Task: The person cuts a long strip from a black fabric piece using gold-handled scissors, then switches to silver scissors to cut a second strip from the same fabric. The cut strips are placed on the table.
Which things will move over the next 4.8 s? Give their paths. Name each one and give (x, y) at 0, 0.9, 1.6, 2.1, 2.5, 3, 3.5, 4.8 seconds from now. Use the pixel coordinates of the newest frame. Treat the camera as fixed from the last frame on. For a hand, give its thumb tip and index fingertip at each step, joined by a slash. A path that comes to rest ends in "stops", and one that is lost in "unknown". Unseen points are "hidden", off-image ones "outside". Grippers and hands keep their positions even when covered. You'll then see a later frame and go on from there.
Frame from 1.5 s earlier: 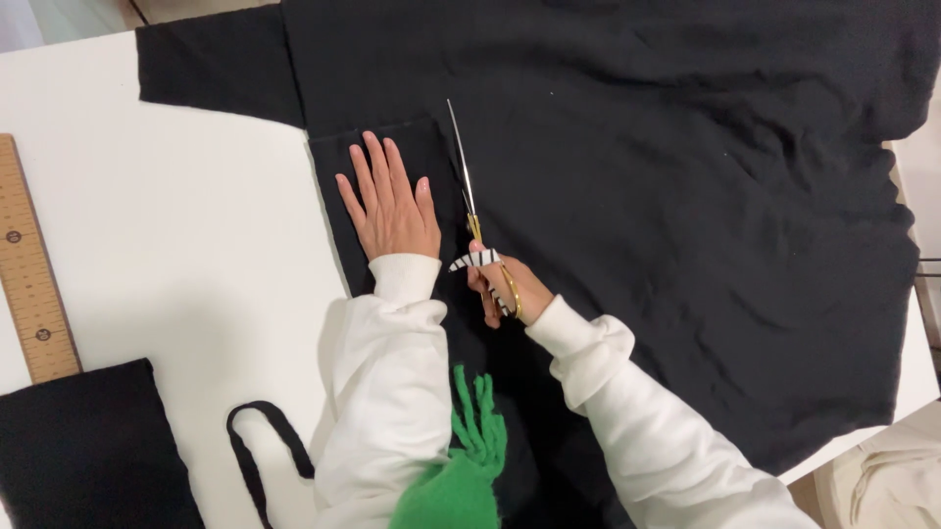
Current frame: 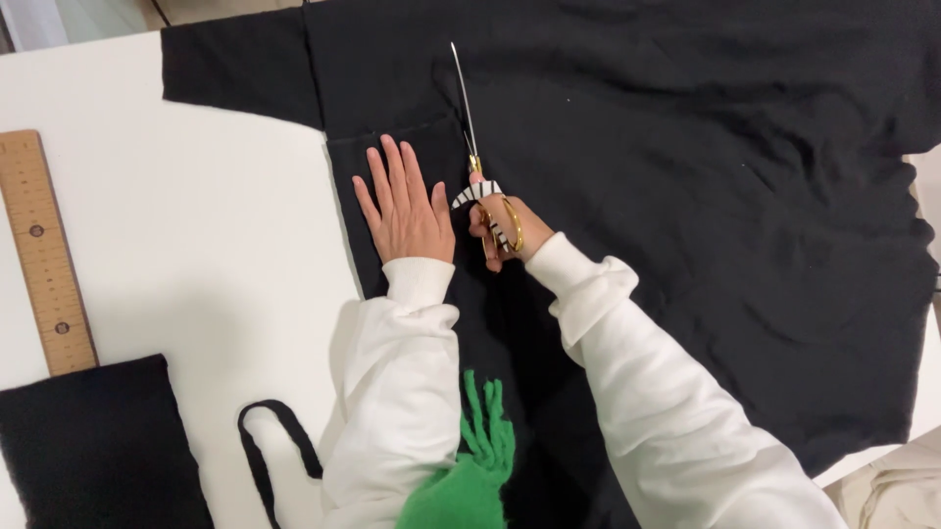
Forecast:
gold-handled scissors: (475, 165) (484, 166) (730, 428) (705, 438) (691, 450) (704, 442) outside outside
left hand: (440, 183)/(400, 141) (448, 189)/(405, 148) (513, 295)/(482, 252) outside/(587, 513) outside outside outside outside
right hand: (480, 180)/(482, 234) (493, 171)/(487, 225) (692, 447)/(727, 428) (672, 456)/(719, 441) (666, 469)/(710, 461) (678, 465)/(722, 451) outside outside

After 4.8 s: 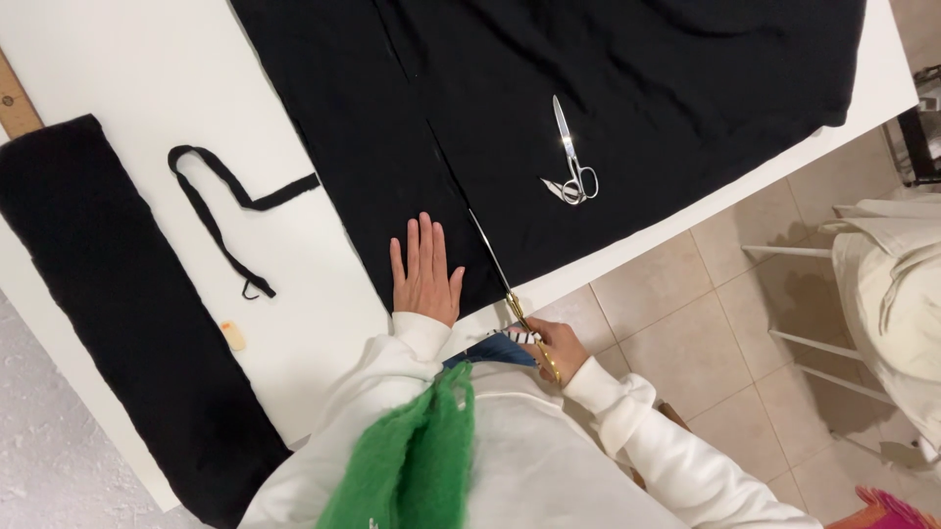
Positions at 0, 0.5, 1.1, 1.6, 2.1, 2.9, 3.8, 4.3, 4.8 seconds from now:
gold-handled scissors: (513, 301) (503, 282) (484, 256) (473, 231) (465, 213) (459, 203) (448, 176) (443, 167) (457, 168)
left hand: (464, 267)/(435, 223) (465, 265)/(436, 222) (463, 268)/(437, 224) (463, 268)/(438, 223) (461, 266)/(434, 225) (461, 266)/(433, 226) (462, 266)/(436, 224) (462, 264)/(435, 222) (441, 216)/(410, 174)
right hand: (520, 340)/(513, 332) (511, 325)/(501, 312) (488, 294)/(486, 296) (474, 262)/(482, 287) (464, 236)/(471, 265) (455, 223)/(461, 254) (445, 196)/(457, 228) (438, 187)/(447, 216) (466, 202)/(457, 215)

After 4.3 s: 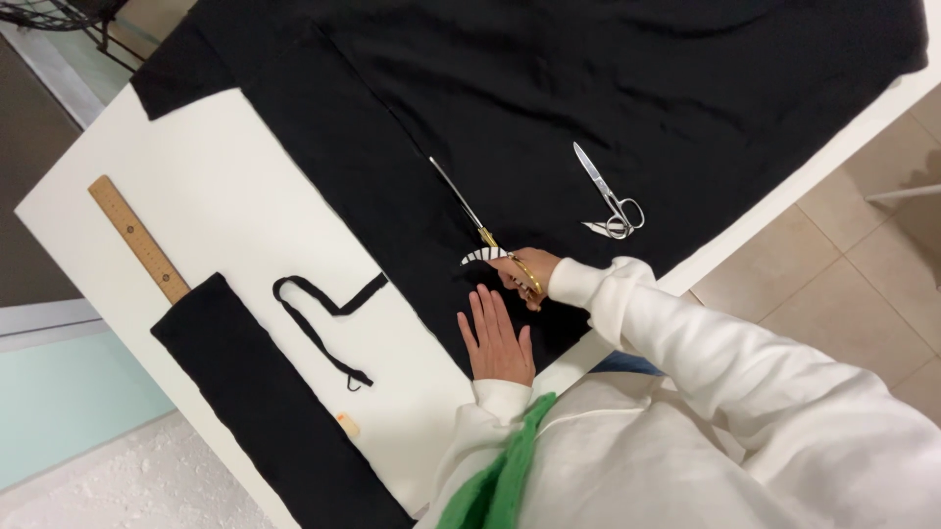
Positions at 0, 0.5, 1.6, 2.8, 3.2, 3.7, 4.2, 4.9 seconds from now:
gold-handled scissors: (487, 238) (500, 236) (497, 213) (464, 169) (460, 163) (453, 157) (441, 138) (430, 117)
left hand: (527, 324)/(490, 292) (492, 287)/(453, 259) (450, 208)/(408, 185) (452, 203)/(407, 180) stops
right hand: (486, 258)/(502, 280) (516, 264)/(511, 277) (500, 237)/(520, 261) (465, 176)/(490, 221) (459, 175)/(490, 220) (451, 161)/(479, 208) (436, 145)/(470, 189) (423, 126)/(465, 165)

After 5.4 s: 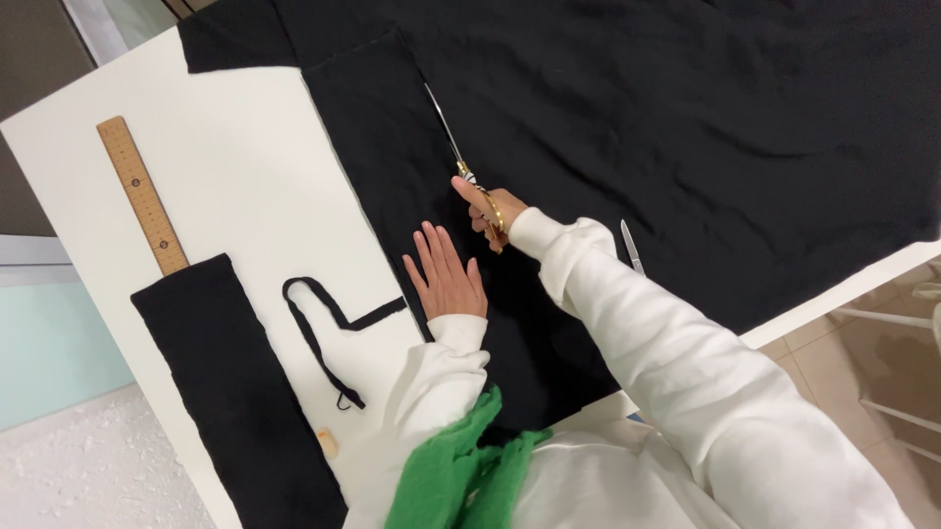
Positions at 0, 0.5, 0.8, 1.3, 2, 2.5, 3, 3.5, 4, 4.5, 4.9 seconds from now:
gold-handled scissors: (463, 169) (455, 155) (453, 144) (447, 129) (437, 107) (433, 104) (695, 168) (754, 113) stops
silver scissors: (635, 259) (635, 259) (635, 259) (635, 259) (635, 259) (635, 259) (635, 259) (635, 259) (655, 229) (547, 39) (446, 26)
left hand: (473, 258)/(436, 229) (473, 257)/(437, 227) (473, 258)/(436, 227) (473, 257)/(435, 227) (474, 259)/(438, 228) (475, 261)/(438, 230) (481, 269)/(444, 237) (505, 283)/(471, 247) (506, 256)/(467, 219) (421, 33)/outside (418, 20)/outside
right hand: (455, 177)/(484, 218) (446, 160)/(472, 202) (446, 149)/(473, 194) (438, 135)/(463, 178) (434, 108)/(451, 163) (432, 107)/(447, 164) (673, 214)/(705, 196) (626, 264)/(653, 233) (646, 237)/(666, 233) (557, 80)/(549, 72) (454, 71)/(457, 70)

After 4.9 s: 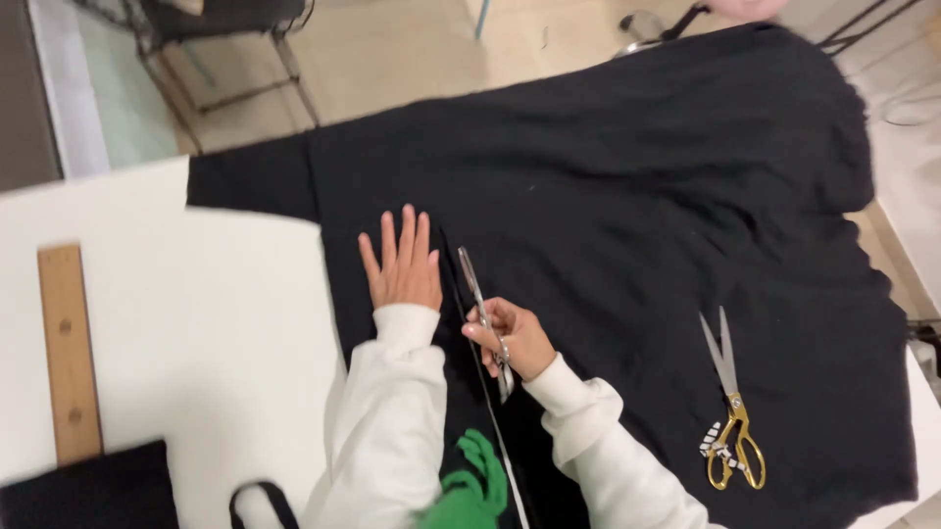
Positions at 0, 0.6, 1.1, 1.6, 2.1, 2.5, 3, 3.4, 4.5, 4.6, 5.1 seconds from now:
silver scissors: (484, 314) (475, 324) (481, 320) (476, 312) (468, 287) (466, 278) (462, 267) (462, 268) (455, 240) (451, 237) (441, 215)
right hand: (470, 322)/(469, 313) (472, 337)/(483, 360) (473, 335)/(480, 355) (463, 324)/(474, 346) (450, 300)/(471, 326) (448, 286)/(465, 317) (447, 279)/(463, 307) (448, 276)/(463, 304) (441, 246)/(451, 272) (441, 242)/(453, 269) (436, 223)/(450, 252)

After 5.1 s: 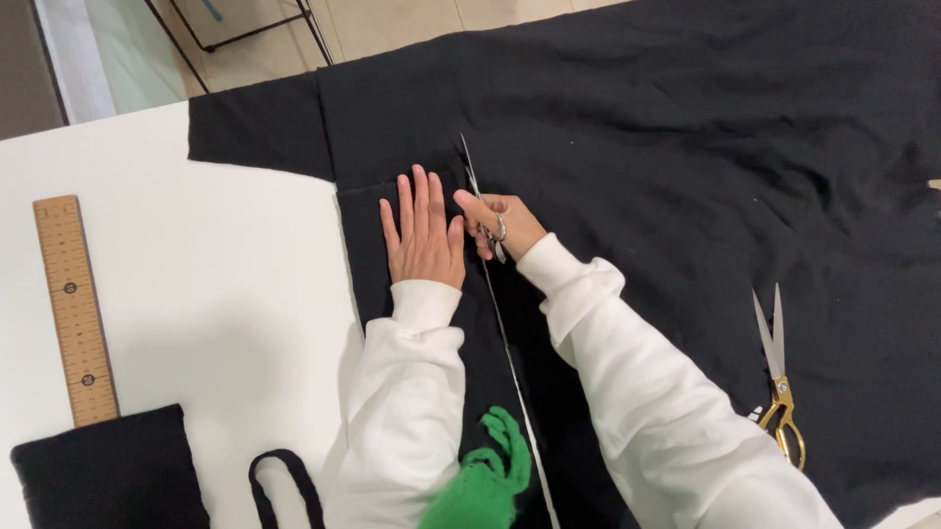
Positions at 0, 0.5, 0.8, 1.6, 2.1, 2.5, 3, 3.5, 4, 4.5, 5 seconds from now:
silver scissors: (476, 191) (474, 190) (472, 191) (758, 503) (800, 474) (743, 405) (741, 394) (751, 402) (812, 390) (468, 306) (444, 272)
large black fabric piece: (637, 247) (637, 247) (637, 247) (637, 247) (637, 247) (637, 247) (565, 292) (576, 271) (593, 247) stops
left hand: (459, 218)/(427, 173) (458, 225)/(433, 177) (461, 227)/(438, 177) (470, 255)/(453, 208) outside outside outside outside outside (403, 295)/(341, 274) (383, 276)/(327, 256)
right hand: (459, 196)/(472, 229) (452, 192)/(472, 223) (451, 194)/(467, 226) (735, 492)/(759, 488) (764, 485)/(792, 479) (719, 421)/(744, 411) (702, 406)/(746, 377) (714, 415)/(755, 386) (777, 391)/(798, 369) (469, 329)/(474, 323) (449, 298)/(460, 307)

